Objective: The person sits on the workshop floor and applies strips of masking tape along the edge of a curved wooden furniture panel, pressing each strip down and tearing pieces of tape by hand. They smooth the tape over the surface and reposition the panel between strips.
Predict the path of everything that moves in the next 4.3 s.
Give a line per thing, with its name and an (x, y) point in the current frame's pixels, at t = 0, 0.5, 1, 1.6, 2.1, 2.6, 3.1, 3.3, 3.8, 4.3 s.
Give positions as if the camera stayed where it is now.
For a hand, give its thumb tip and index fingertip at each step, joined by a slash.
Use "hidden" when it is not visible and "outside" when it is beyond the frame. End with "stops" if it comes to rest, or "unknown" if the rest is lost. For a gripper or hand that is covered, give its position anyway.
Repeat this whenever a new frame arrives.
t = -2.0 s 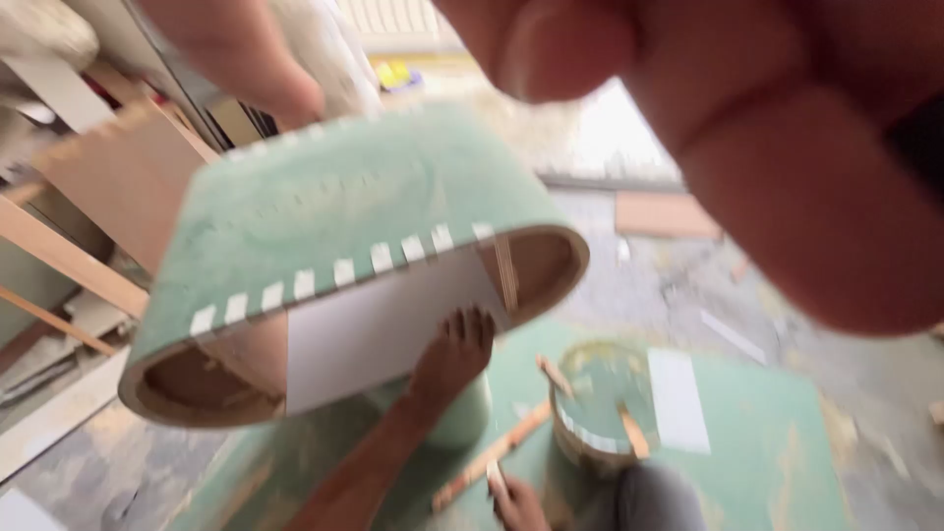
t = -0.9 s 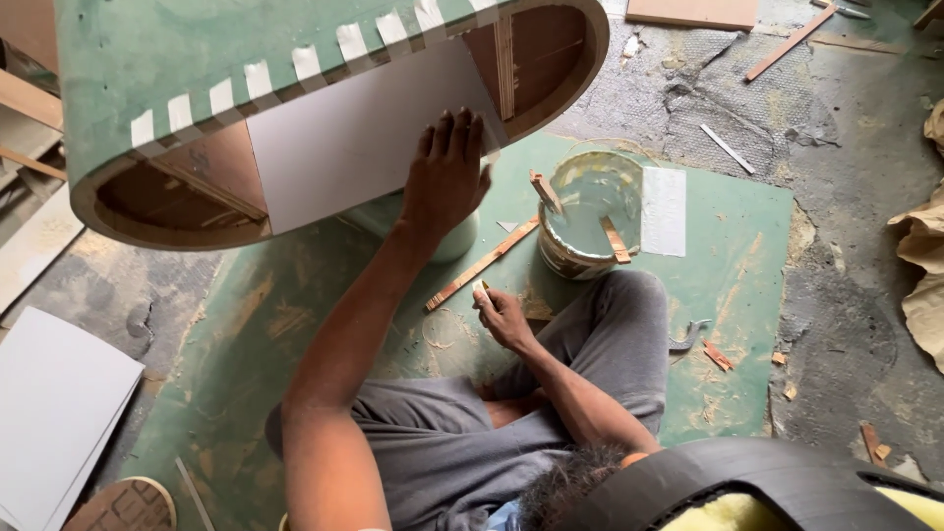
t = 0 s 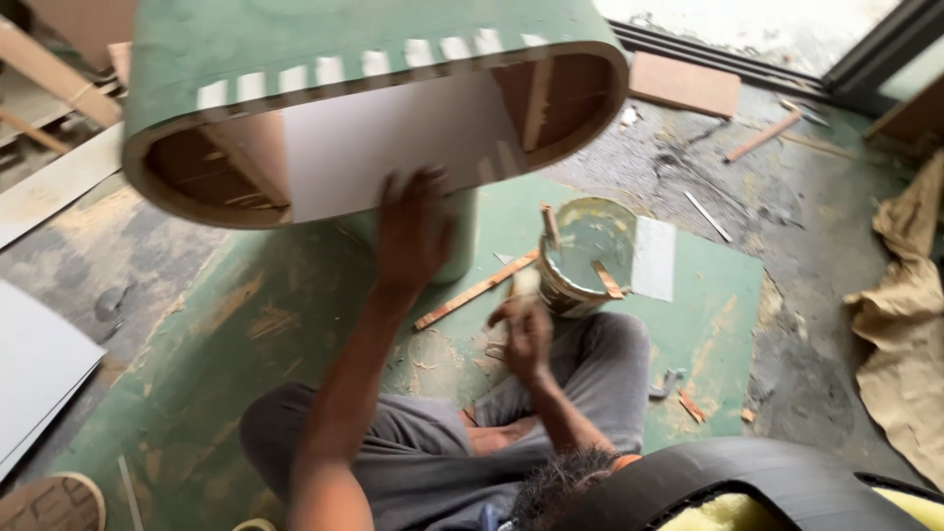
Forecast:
green oval wooden furniture piece: (376, 91) (382, 83) (380, 51) (401, 106) (396, 79) stops
masking tape roll: (524, 288) hidden hidden hidden (598, 236) (498, 292) (552, 253) (554, 253) (506, 253) (487, 247)
paint bucket with sticks: (586, 257) (586, 257) (586, 257) (586, 257) (586, 257) (586, 257) (612, 212) (633, 203) stops
left hand: (450, 215)/(442, 183) (295, 211)/(267, 192) (308, 207)/(278, 181) (316, 234)/(291, 211) (422, 266)/(411, 245) (487, 187)/(488, 157) (489, 189)/(492, 156) (488, 194)/(485, 164) (477, 179)/(482, 152) (465, 219)/(469, 177)
right hand: (518, 305)/(506, 306) (599, 94)/(610, 82) (630, 88)/(626, 79) (627, 116)/(623, 116) (567, 249)/(575, 239) (486, 294)/(488, 286) (528, 254)/(539, 249) (540, 253)/(541, 250) (496, 260)/(493, 247) (477, 264)/(471, 242)

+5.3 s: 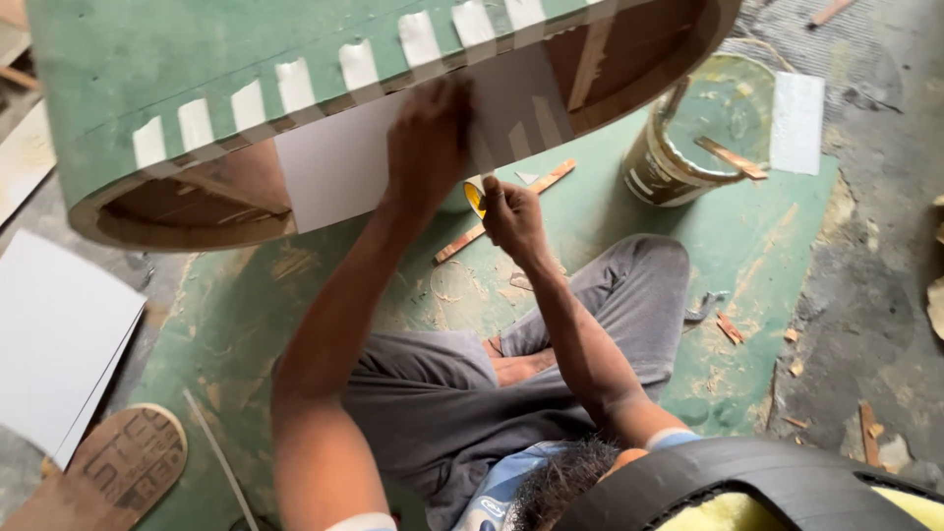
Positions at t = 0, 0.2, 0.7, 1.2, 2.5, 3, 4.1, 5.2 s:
masking tape roll: (476, 196) (485, 206) (489, 228) (492, 249) (487, 260) (490, 263) (422, 217) (419, 180)
left hand: (466, 113)/(462, 83) (490, 165)/(485, 119) (482, 139)/(473, 112) (509, 148)/(491, 103) (474, 154)/(465, 113) (490, 121)/(488, 106) (405, 137)/(382, 119) (402, 130)/(388, 101)
right hand: (492, 179)/(487, 214) (490, 174)/(485, 197) (476, 166)/(472, 175) (504, 229)/(494, 251) (494, 257)/(486, 272) (493, 261)/(485, 274) (443, 232)/(423, 245) (400, 139)/(402, 160)

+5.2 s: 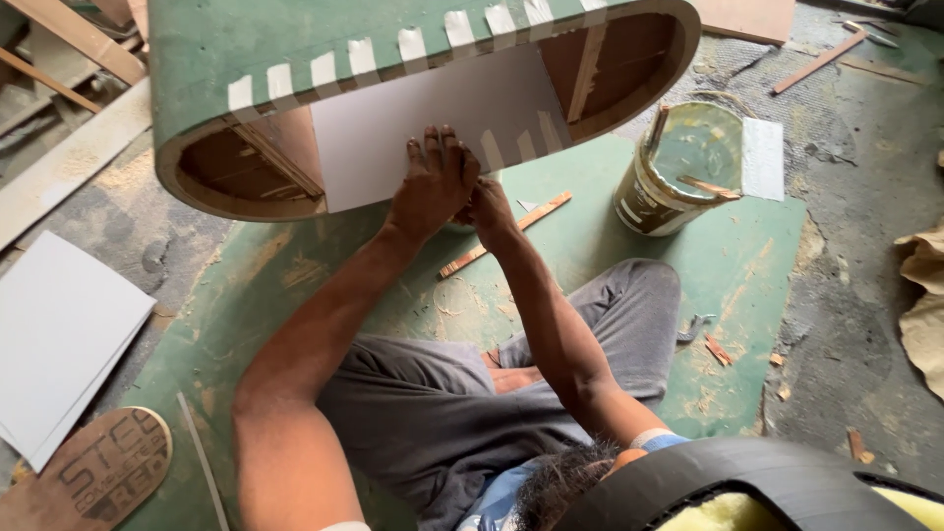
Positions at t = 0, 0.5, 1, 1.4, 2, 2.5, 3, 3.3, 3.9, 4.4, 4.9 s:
masking tape roll: (468, 214) (462, 245) (440, 228) (438, 218) (434, 230) (421, 234) (420, 194) (417, 204) (412, 227) (388, 249) (382, 235)
left hand: (462, 167)/(456, 141) (434, 190)/(439, 148) (429, 171)/(416, 143) (430, 166)/(424, 140) (437, 178)/(433, 158) (419, 197)/(412, 188) (402, 158)/(396, 134) (418, 181)/(414, 146) (397, 196)/(396, 165) (381, 201)/(376, 200) (362, 193)/(360, 157)
right hand: (455, 177)/(455, 195) (467, 251)/(456, 256) (455, 240)/(434, 251) (438, 190)/(435, 214) (431, 199)/(428, 216) (423, 241)/(409, 252) (417, 184)/(417, 200) (417, 180)/(415, 189) (407, 227)/(403, 239) (393, 247)/(374, 267) (390, 233)/(375, 252)

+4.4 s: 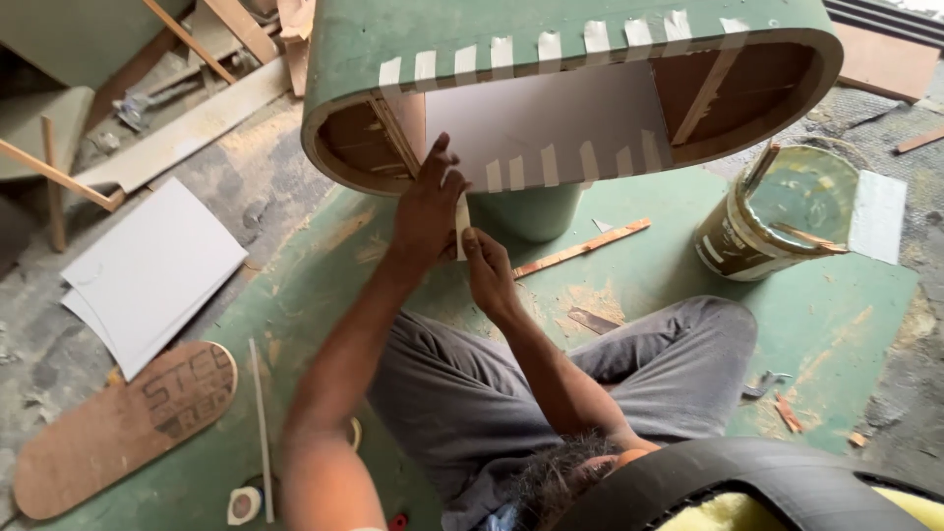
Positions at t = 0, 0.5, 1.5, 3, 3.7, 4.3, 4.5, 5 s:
masking tape roll: (460, 233) (456, 221) hidden (429, 251) (447, 247) (468, 248) (474, 248) (488, 249)
left hand: (463, 190)/(459, 188) (444, 182)/(451, 150) (447, 209)/(447, 177) (437, 252)/(443, 248) (443, 237)/(459, 235) (447, 215)/(455, 210) (458, 213)/(465, 206) (462, 224)/(475, 228)
right hand: (466, 232)/(444, 248) (465, 220)/(446, 236) (449, 229)/(444, 243) (426, 185)/(428, 165) (430, 240)/(426, 186) (442, 205)/(435, 175) stops

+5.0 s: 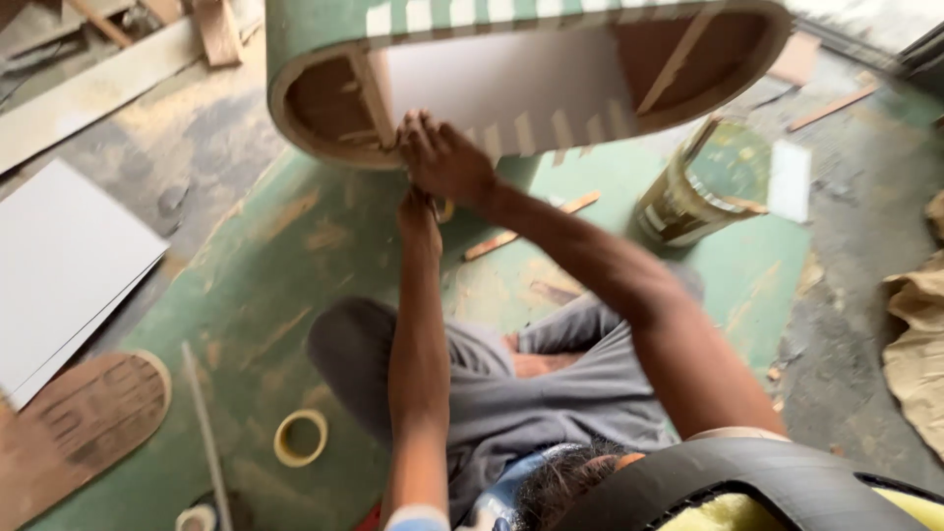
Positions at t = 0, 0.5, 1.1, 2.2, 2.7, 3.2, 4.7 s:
masking tape roll: (441, 207) hidden hidden (495, 267) (497, 270) (493, 271) (504, 249)
left hand: (415, 179)/(429, 184) (503, 253)/(494, 249) (510, 244)/(502, 236) (514, 276)/(509, 267) (511, 276)/(505, 274) (507, 277)/(498, 277) (505, 253)/(494, 228)
right hand: (406, 145)/(407, 119) (492, 226)/(491, 196) (575, 163)/(500, 125) (631, 185)/(563, 135) (617, 220)/(565, 187) (634, 169)/(574, 124) (522, 243)/(516, 230)

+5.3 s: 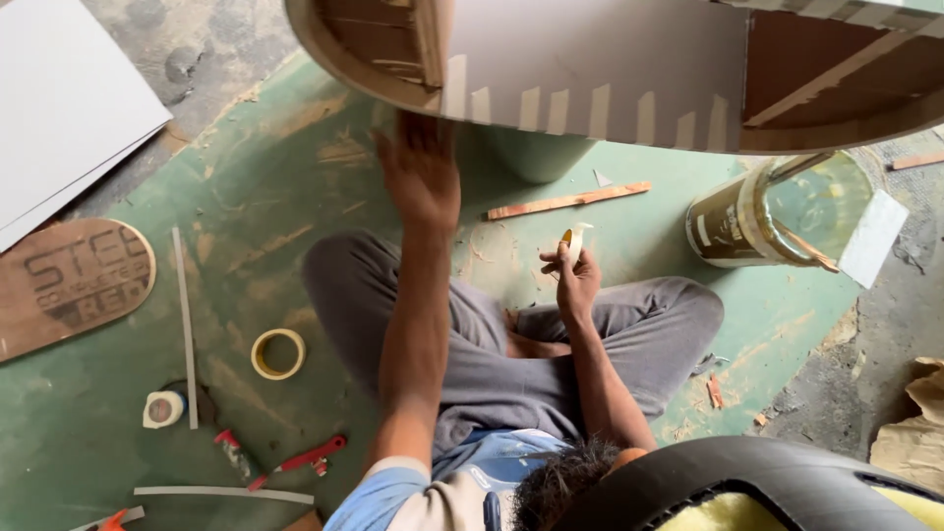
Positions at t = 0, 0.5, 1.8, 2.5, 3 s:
masking tape roll: (572, 243) (562, 242) (555, 233) stops
left hand: (403, 148)/(431, 122) (400, 62)/(428, 24) outside outside outside
right hand: (560, 249)/(555, 247) (557, 236)/(549, 236) (549, 229)/(540, 230) stops

